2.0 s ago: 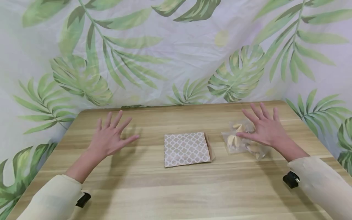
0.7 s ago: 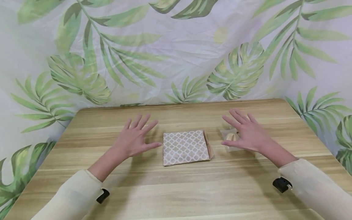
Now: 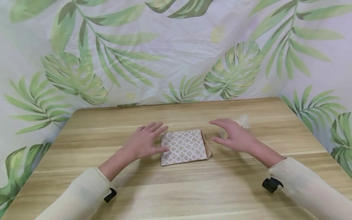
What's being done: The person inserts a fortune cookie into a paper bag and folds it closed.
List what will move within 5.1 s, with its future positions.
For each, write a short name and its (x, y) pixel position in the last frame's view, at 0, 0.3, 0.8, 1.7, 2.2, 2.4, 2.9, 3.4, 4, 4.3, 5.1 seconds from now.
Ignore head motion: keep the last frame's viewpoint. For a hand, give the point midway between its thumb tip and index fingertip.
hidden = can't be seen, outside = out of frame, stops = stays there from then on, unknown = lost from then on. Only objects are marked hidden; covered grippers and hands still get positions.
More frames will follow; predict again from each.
left hand: (162, 137) (165, 140) (165, 145) (164, 148) (165, 147) stops
right hand: (204, 129) (201, 131) (196, 138) (196, 144) (196, 144) (196, 143) (195, 143) (194, 143) (193, 145) (194, 146) (193, 137)

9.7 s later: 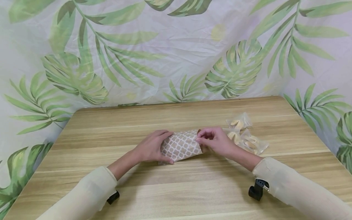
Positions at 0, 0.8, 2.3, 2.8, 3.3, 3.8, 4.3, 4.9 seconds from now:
right hand: (190, 140) (197, 139) (204, 134) (214, 127) (221, 132) (222, 137) stops

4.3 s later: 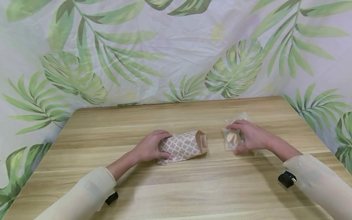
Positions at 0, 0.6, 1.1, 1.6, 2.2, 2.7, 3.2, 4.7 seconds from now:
wrapped fortune cookie: (232, 138) (231, 138) (229, 137) (225, 136) (221, 136) (217, 139) (212, 142) (206, 140)
right hand: (223, 139) (222, 139) (223, 136) (219, 136) (215, 135) (211, 138) (207, 140) (200, 139)

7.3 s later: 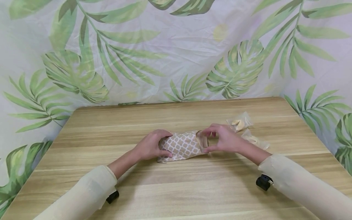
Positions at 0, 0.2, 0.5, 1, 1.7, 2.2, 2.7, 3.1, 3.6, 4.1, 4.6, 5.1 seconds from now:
right hand: (196, 142) (195, 142) (194, 141) (192, 142) (193, 139) (204, 132) (214, 124) (221, 123) (228, 119) (233, 119) (228, 122) (228, 124)

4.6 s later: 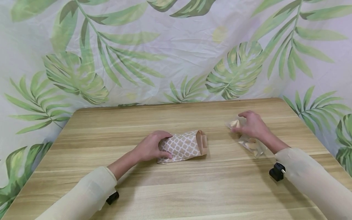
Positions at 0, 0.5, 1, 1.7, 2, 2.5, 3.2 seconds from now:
wrapped fortune cookie: (237, 124) (235, 125) (235, 126) (233, 125) (232, 125) (232, 124) (227, 123)

